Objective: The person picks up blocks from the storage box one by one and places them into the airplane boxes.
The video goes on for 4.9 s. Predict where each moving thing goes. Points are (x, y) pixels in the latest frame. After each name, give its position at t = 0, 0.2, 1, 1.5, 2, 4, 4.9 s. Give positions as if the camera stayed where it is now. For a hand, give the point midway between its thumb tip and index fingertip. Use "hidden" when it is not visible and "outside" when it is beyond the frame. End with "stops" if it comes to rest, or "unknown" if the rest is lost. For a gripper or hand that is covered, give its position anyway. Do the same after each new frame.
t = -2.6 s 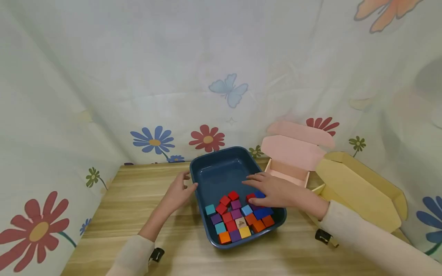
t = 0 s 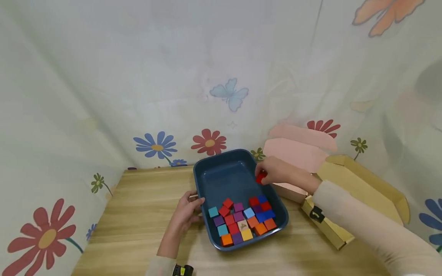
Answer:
red cube block: (261, 178) (282, 182) (327, 218) (320, 208) (336, 223) (337, 231) (337, 231)
right hand: (255, 179) (275, 181) (320, 214) (313, 208) (324, 221) (294, 198) (223, 197)

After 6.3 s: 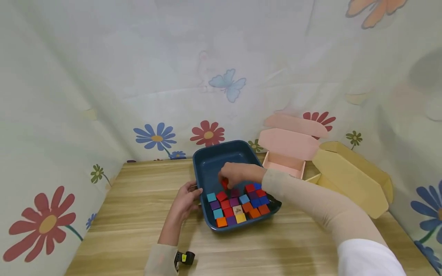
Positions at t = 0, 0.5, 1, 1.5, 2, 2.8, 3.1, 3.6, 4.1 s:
red cube block: (225, 184) (244, 174) (280, 175) (309, 189) (319, 198) (338, 214) stops
right hand: (219, 185) (238, 173) (274, 173) (304, 183) unknown

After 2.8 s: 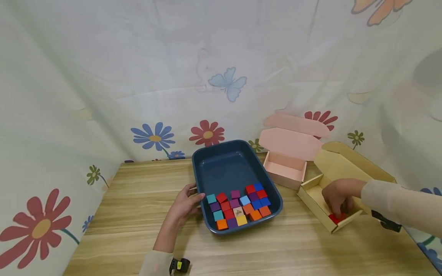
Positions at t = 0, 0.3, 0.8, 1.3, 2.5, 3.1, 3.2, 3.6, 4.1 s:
red cube block: (221, 198) (221, 198) (221, 198) (221, 198) (219, 197) (225, 187) (227, 185) (234, 181) (250, 172)
right hand: (332, 213) (319, 190) (264, 172) (229, 183) (212, 198) (217, 188) (219, 185) (228, 184) (243, 175)

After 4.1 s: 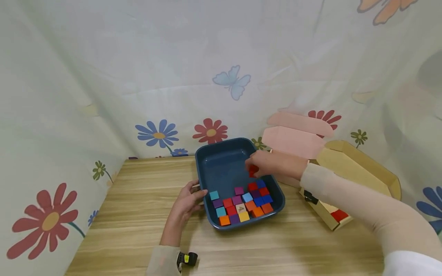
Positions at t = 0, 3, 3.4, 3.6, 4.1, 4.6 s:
red cube block: (253, 170) hidden (348, 210) stops

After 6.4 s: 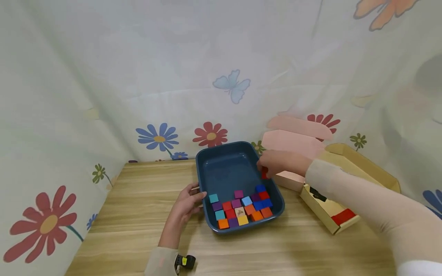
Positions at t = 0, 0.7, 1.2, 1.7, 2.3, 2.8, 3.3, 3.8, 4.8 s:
red cube block: (264, 173) (290, 174) (308, 181) (328, 202) (328, 210) stops
right hand: (261, 173) (282, 172) (303, 180) (321, 198) (315, 207) (315, 207) (302, 187) (248, 181) (207, 198)

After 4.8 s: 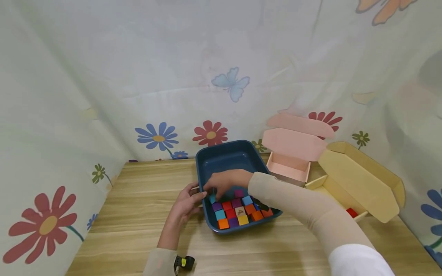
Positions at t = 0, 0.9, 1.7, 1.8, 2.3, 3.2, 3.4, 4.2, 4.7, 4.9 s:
teal cube block: (213, 198) (218, 194) (231, 180) (234, 177) (249, 171) (276, 170) (280, 171) (300, 175) (310, 179) (314, 182)
right hand: (207, 198) (216, 198) (226, 185) (229, 182) (244, 174) (271, 173) (275, 175) (294, 179) (302, 182) (307, 184)

